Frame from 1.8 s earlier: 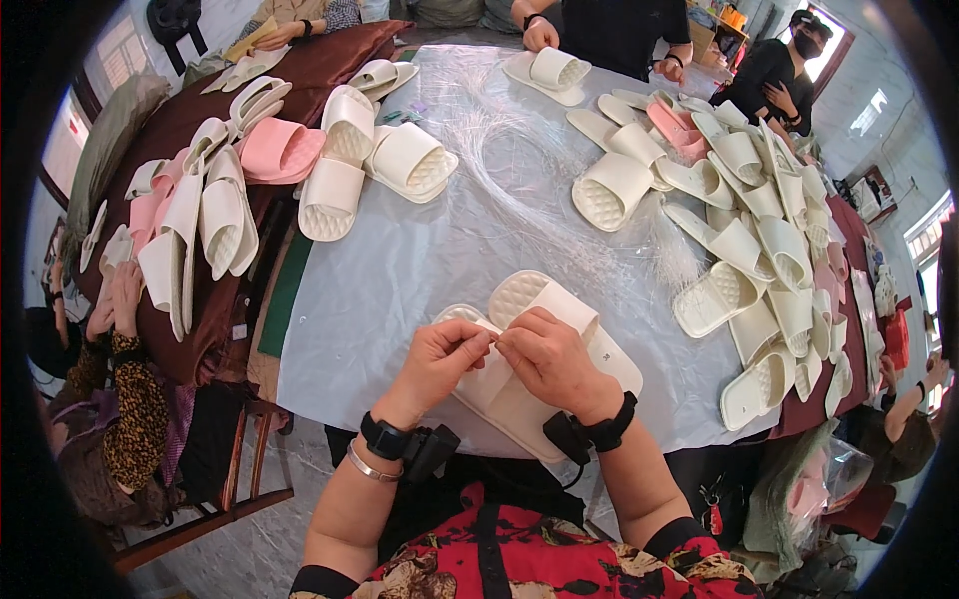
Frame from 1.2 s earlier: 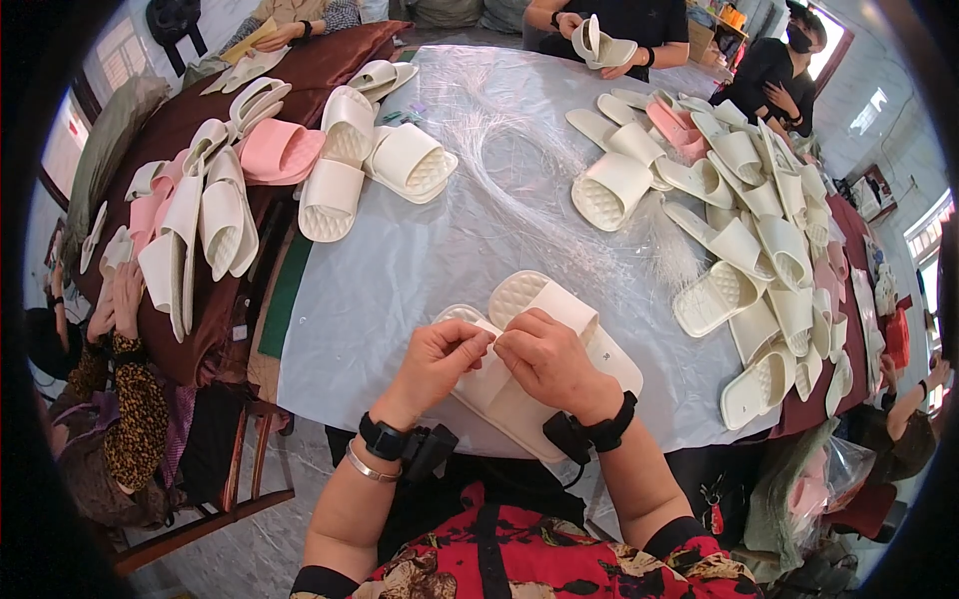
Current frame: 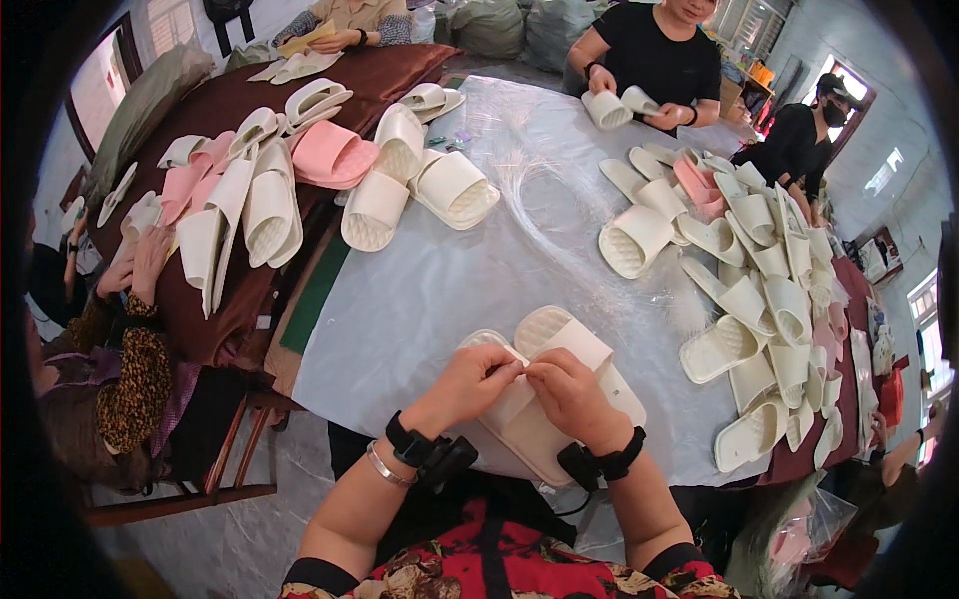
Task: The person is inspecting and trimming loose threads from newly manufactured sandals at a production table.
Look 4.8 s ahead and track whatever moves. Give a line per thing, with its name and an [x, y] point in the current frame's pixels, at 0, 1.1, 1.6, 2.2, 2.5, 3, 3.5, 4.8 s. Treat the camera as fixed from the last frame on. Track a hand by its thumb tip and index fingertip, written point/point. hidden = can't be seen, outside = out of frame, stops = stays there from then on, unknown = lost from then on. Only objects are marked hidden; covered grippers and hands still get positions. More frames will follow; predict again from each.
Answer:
cream slide sandal: [587, 364] [587, 364] [587, 364] [587, 364] [587, 364] [581, 369] [530, 353] hidden
thin clear plastic tie: [524, 368] [503, 349] [495, 342] hidden hidden hidden hidden hidden
left hand: [518, 366]/[518, 370] [494, 351]/[491, 357] [488, 342]/[483, 353] [464, 351]/[453, 359] [468, 354]/[447, 365] [437, 341]/[436, 355] [411, 368]/[421, 363] [360, 471]/[340, 454]
right hand: [532, 380]/[532, 372] [514, 379]/[513, 370] [504, 370]/[509, 361] [493, 362]/[498, 361] [488, 350]/[492, 352] [492, 361]/[503, 348] [553, 363]/[547, 345] [305, 367]/[268, 332]

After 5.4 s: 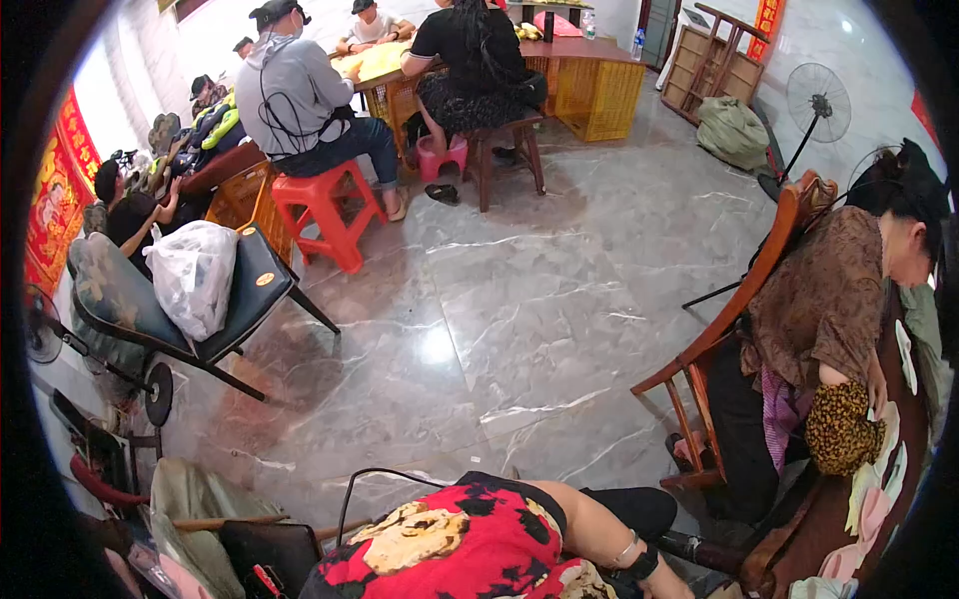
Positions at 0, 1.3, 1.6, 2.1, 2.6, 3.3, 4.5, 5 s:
cream slide sandal: hidden hidden hidden hidden hidden hidden [841, 569] outside
left hand: outside outside outside outside outside [621, 589]/[605, 596] [820, 569]/[842, 547] outside

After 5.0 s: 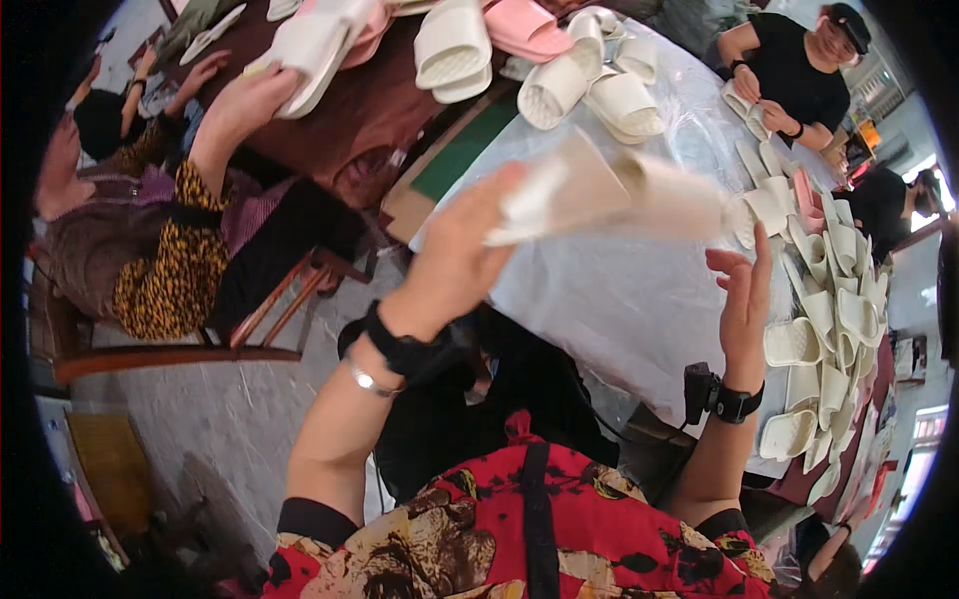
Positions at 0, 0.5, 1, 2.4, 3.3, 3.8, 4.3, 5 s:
cream slide sandal: [569, 195] [570, 264] [573, 276] [572, 287] [600, 345] [595, 334] [591, 322] [613, 316]
cream slide sandal: [667, 199] [631, 277] [639, 289] [669, 307] [736, 319] [609, 315] [639, 334] [661, 336]
left hand: [503, 231]/[513, 181] [527, 306]/[534, 241] [521, 290]/[517, 232] [549, 196]/[535, 189] [606, 316]/[616, 275] [590, 251]/[589, 235] [600, 302]/[593, 252] [620, 300]/[624, 249]
right hand: [714, 268]/[738, 227] [666, 301]/[676, 279] [688, 303]/[696, 281] [730, 286]/[737, 272] [773, 307]/[784, 283] [656, 287]/[663, 252] [647, 313]/[659, 272] [689, 321]/[702, 295]

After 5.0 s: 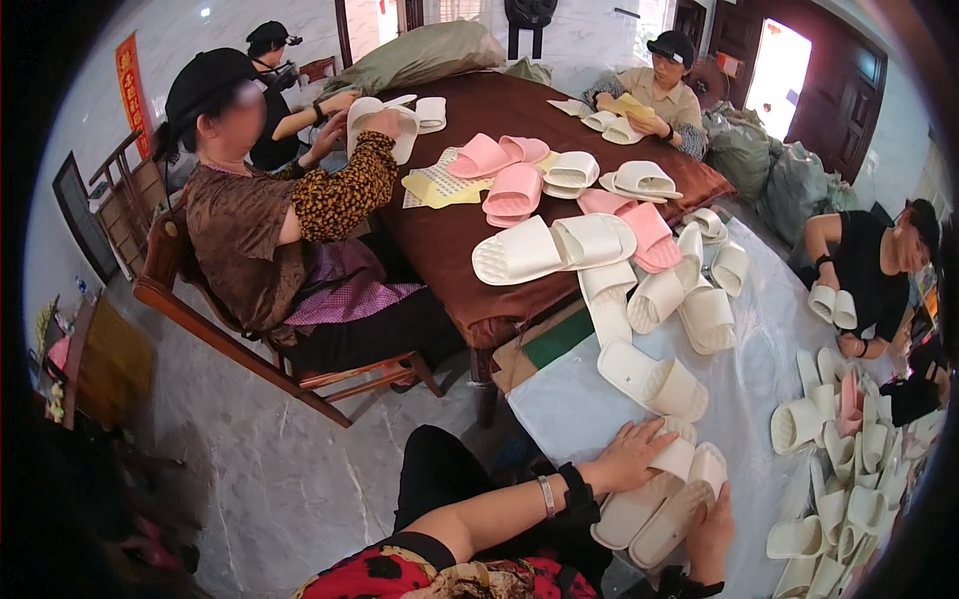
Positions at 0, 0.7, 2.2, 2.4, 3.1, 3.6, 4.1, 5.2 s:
cream slide sandal: [644, 487] [642, 485] [644, 483] [657, 481] [665, 482] stops
cream slide sandal: [680, 506] [691, 508] [691, 508] [691, 508] [709, 499] [742, 495] stops
thin clear plastic tie: hidden hidden [804, 515] [713, 499] [709, 476] [702, 491] [659, 492] [686, 521]
left hand: [655, 474]/[672, 431] [648, 478]/[665, 434] [649, 474]/[665, 430] [654, 487]/[670, 444] [621, 418]/[617, 439] [635, 466]/[631, 479] [645, 499]/[650, 501] [655, 456]/[667, 442]
right hand: [710, 505]/[728, 485] [726, 522]/[728, 520] [816, 520]/[812, 522] [709, 507]/[715, 502] [702, 487]/[707, 488] [695, 505]/[708, 501] [660, 518]/[679, 501] [675, 534]/[684, 531]

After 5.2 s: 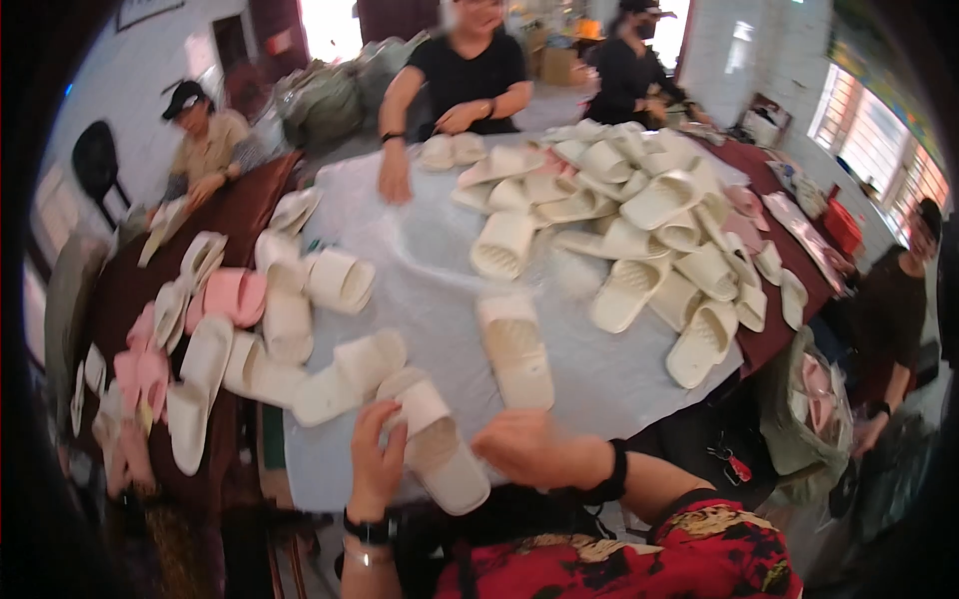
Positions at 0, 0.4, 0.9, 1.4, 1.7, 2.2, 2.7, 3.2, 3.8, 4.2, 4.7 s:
cream slide sandal: [435, 440] [441, 440] [460, 438] [456, 435] [451, 434] [457, 440] [470, 441] [475, 439] [471, 456] stops
cream slide sandal: [515, 350] [515, 350] [515, 350] [515, 350] [515, 350] [515, 350] [515, 350] [508, 341] [479, 383] stops
thin clear plastic tie: [474, 445] [507, 467] [468, 435] [414, 424] [399, 425] [412, 413] [419, 414] [414, 418] [402, 408] [418, 387] [424, 367]
left hand: [404, 428]/[399, 408] [411, 417]/[395, 393] [420, 424]/[414, 409] [407, 431]/[410, 423] [399, 429]/[396, 426] [408, 412]/[408, 414] [408, 414]/[408, 418] [404, 416]/[402, 422] [393, 400]/[391, 404] [411, 387]/[409, 388] [424, 368]/[424, 374]
right hand: [482, 460]/[482, 454] [508, 464]/[524, 462] [477, 445]/[489, 443] [464, 441]/[472, 436] [484, 473]/[475, 466] [467, 420]/[442, 407] [478, 394]/[454, 380] [476, 345]/[479, 347] [474, 411]/[472, 406] [528, 389]/[532, 390] [528, 403]/[536, 407]

